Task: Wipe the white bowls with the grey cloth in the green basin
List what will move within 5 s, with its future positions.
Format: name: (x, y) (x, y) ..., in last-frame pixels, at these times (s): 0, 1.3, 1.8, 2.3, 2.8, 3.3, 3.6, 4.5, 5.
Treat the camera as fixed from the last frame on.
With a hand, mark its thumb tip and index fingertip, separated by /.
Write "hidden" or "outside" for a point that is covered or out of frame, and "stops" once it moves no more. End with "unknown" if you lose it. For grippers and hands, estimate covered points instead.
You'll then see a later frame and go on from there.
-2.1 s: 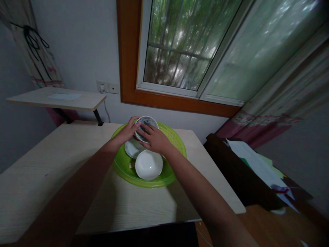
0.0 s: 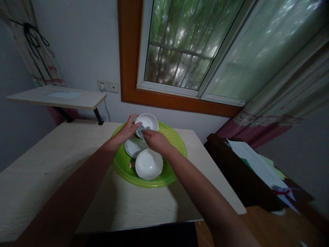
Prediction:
grey cloth: (142, 130) (144, 130) (142, 130) (145, 127) (144, 130) (141, 130) (146, 127) (142, 130) (147, 124)
left hand: (142, 124)/(140, 117) (142, 124)/(139, 116) (140, 123)/(141, 116) (140, 123)/(142, 117) (137, 121)/(137, 115) (135, 120)/(135, 114) (136, 121)/(137, 116) (138, 122)/(134, 114) (134, 117)/(133, 116)
right hand: (146, 139)/(141, 136) (148, 139)/(145, 138) (141, 138)/(142, 139) (146, 134)/(145, 130) (145, 135)/(147, 137) (144, 136)/(141, 137) (146, 133)/(146, 132) (145, 140)/(144, 138) (148, 136)/(146, 135)

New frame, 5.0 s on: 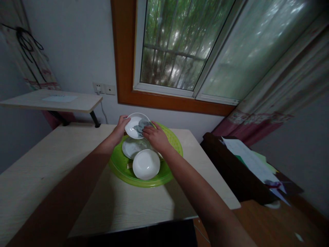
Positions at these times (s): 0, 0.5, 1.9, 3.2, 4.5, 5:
grey cloth: (143, 126) (140, 127) (136, 127) (137, 129) (139, 131) (142, 127)
left hand: (130, 119)/(129, 118) (134, 121)/(130, 122) (134, 116)/(134, 115) (135, 117)/(137, 116) (138, 120)/(138, 124) (138, 120)/(140, 123)
right hand: (144, 137)/(142, 136) (144, 137)/(142, 137) (133, 138)/(130, 129) (136, 144)/(132, 134) (135, 147)/(133, 138) (138, 138)/(140, 130)

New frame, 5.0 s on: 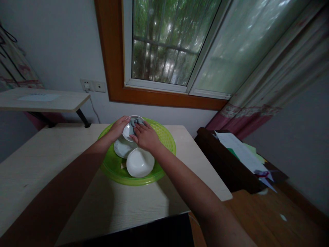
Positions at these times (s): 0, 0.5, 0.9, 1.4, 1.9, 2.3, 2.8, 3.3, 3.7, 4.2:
grey cloth: (135, 125) (132, 131) (134, 127) (136, 129) (135, 128) (135, 122) (142, 122) (146, 124) (149, 122) (150, 126)
left hand: (130, 118)/(132, 121) (128, 118)/(130, 121) (133, 120)/(135, 121) (128, 118)/(127, 118) (128, 117)/(129, 121) (130, 118)/(131, 121) (130, 119)/(131, 117) stops
right hand: (130, 137)/(133, 129) (129, 141)/(133, 140) (130, 137)/(130, 128) (131, 136)/(137, 137) (135, 134)/(137, 134) (136, 134)/(133, 127) (143, 126)/(145, 122) (138, 129)/(143, 118) (149, 122)/(147, 118) (156, 123)/(154, 115)

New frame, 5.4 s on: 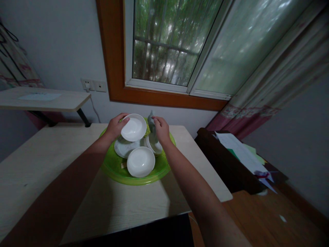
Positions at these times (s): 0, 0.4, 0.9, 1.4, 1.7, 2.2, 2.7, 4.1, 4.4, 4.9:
white bowl with floral pattern: (134, 128) (134, 128) (134, 129) (135, 129) (136, 129) (136, 130) (137, 130) (140, 125) stops
grey cloth: (152, 121) (152, 118) (142, 122) (143, 123) (143, 122) (144, 123) (147, 125) (150, 122) (150, 122) (145, 123)
left hand: (129, 118)/(131, 116) (129, 119)/(131, 117) (130, 119)/(132, 117) (130, 119)/(132, 116) (132, 122)/(134, 116) (131, 131)/(139, 121) (132, 132)/(139, 121) (131, 126)/(134, 117) (129, 127)/(132, 124) (130, 127)/(132, 124)
right hand: (155, 119)/(152, 119) (157, 120)/(156, 116) (150, 124)/(149, 125) (144, 125)/(146, 119) (145, 125)/(143, 126) (146, 127)/(141, 120) (146, 129)/(140, 126) (150, 126)/(147, 121) stops

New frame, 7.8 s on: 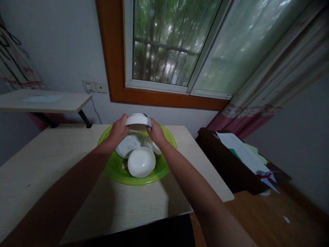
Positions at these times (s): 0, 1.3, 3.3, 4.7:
grey cloth: (149, 121) (147, 121) (133, 129) (134, 131)
left hand: (126, 126)/(129, 120) (127, 125)/(129, 121) (128, 118)/(129, 122) (129, 119)/(129, 124)
right hand: (149, 127)/(145, 119) (148, 127)/(144, 121) (133, 140)/(131, 135) (132, 143)/(135, 136)

